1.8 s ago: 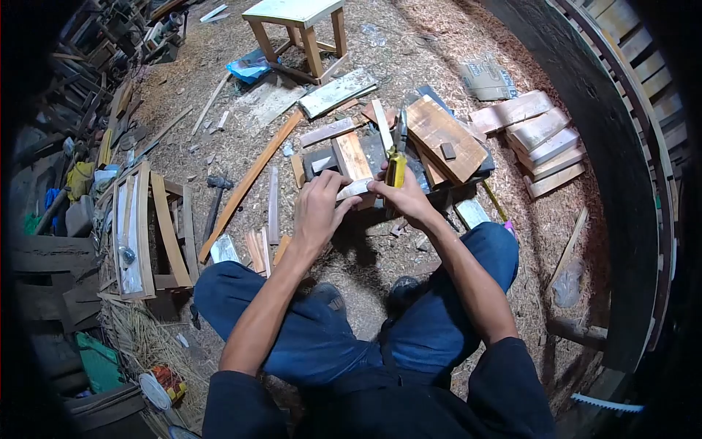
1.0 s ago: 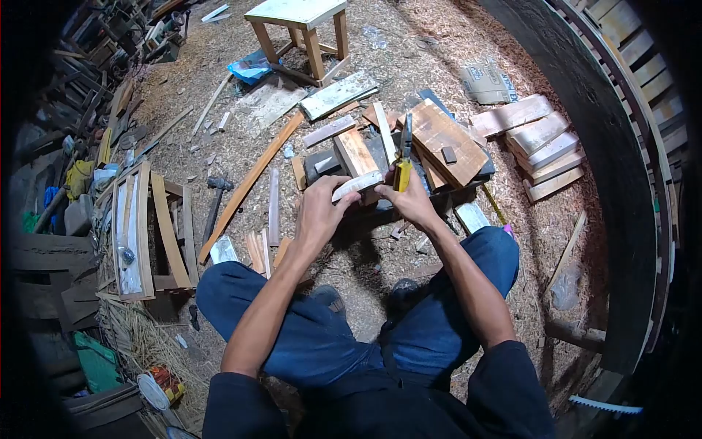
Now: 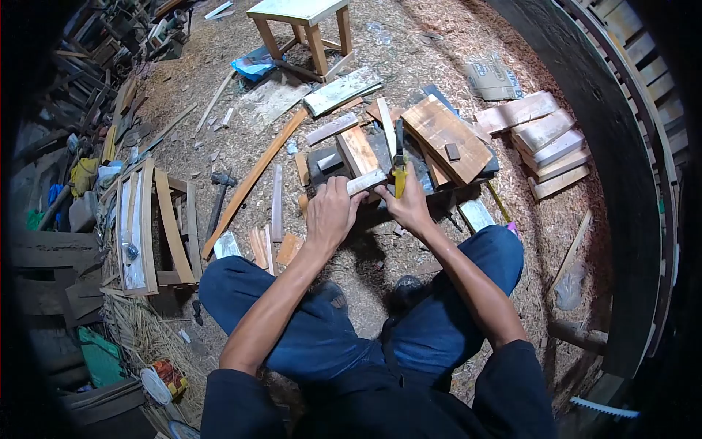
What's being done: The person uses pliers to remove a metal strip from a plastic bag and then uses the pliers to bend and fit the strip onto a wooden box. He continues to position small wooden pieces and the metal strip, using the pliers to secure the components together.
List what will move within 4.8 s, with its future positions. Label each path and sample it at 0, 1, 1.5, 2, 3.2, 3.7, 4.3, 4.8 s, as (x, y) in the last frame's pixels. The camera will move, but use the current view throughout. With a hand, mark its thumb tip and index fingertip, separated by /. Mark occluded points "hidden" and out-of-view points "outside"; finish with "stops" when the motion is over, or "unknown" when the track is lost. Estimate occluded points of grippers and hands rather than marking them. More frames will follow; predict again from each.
yellow-handled pliers: (399, 165) (402, 174) (407, 173) (411, 163) (414, 149) (411, 151) (423, 153) (443, 157)
small wooden box frame: (353, 155) (358, 157) (356, 156) (339, 172) (344, 161) (347, 159) (347, 168) (343, 166)
left hand: (364, 195)/(344, 189) (357, 194)/(348, 187) (337, 185)/(341, 183) (313, 171)/(313, 160) (318, 175)/(304, 163) (315, 174)/(304, 161) (325, 177)/(301, 166) (415, 175)/(412, 169)
right hand: (375, 186)/(398, 168) (403, 202)/(421, 181) (385, 189)/(401, 183) (383, 178)/(390, 174) (389, 172)/(395, 155) (385, 174)/(398, 161) (409, 173)/(418, 167) (430, 174)/(445, 168)

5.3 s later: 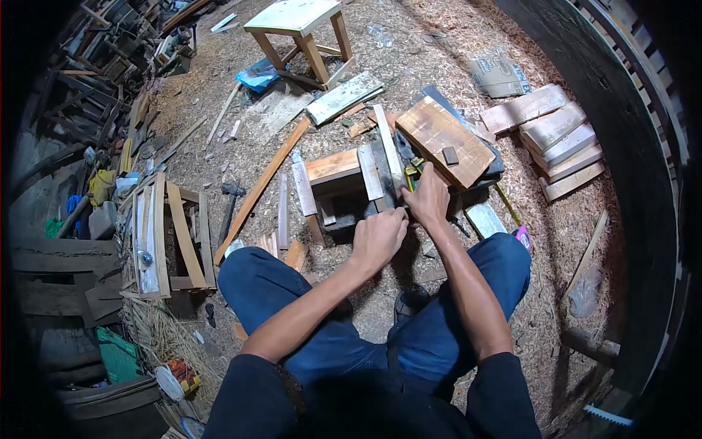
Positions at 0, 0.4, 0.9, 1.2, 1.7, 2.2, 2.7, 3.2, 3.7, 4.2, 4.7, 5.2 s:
yellow-handled pliers: (411, 171) (432, 163) (450, 175) (453, 177) (435, 183) (410, 187) (409, 193) (438, 162) (402, 165) (365, 176) (403, 166) (405, 168)
small clear plastic bag: hidden hidden (416, 203) (420, 197) (390, 198) (368, 202) (381, 202) (412, 171) (382, 160) (382, 160) (382, 160) hidden
small thin metal strip: hidden hidden hidden hidden hidden hidden hidden (360, 174) (275, 172) (282, 183) (330, 164) (361, 159)
left hand: (406, 222)/(400, 219) (399, 209)/(399, 197) (414, 203)/(405, 193) (409, 204)/(409, 196) (371, 202)/(384, 188) (355, 204)/(352, 191) (365, 195)/(361, 190) (353, 175)/(359, 170) (275, 182)/(281, 173) (280, 188)/(283, 180) (326, 169)/(323, 162) (357, 164)/(354, 159)
right hand: (402, 188)/(424, 176) (411, 185)/(430, 174) (426, 189)/(430, 185) (425, 194)/(433, 190) (403, 189)/(413, 193) (381, 200)/(395, 196) (377, 215)/(380, 185) (414, 173)/(422, 171) (379, 179)/(390, 173) (344, 194)/(359, 189) (386, 190)/(404, 175) (390, 191)/(411, 178)

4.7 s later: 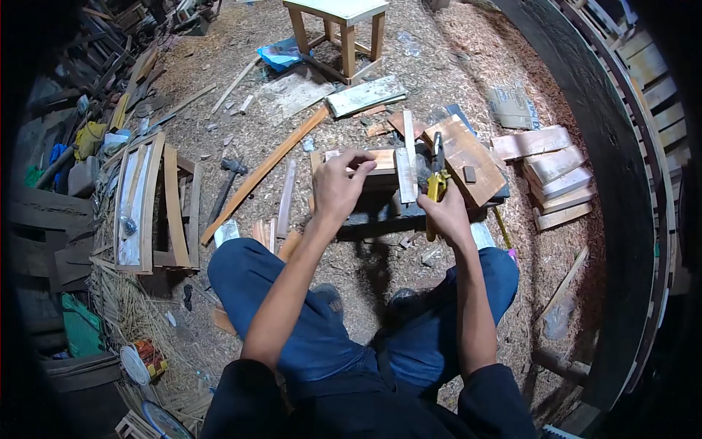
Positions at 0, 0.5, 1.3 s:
small thin metal strip: (374, 160) (401, 162) (402, 163)
left hand: (370, 164)/(366, 156) (397, 165)/(394, 160) (399, 166)/(395, 162)

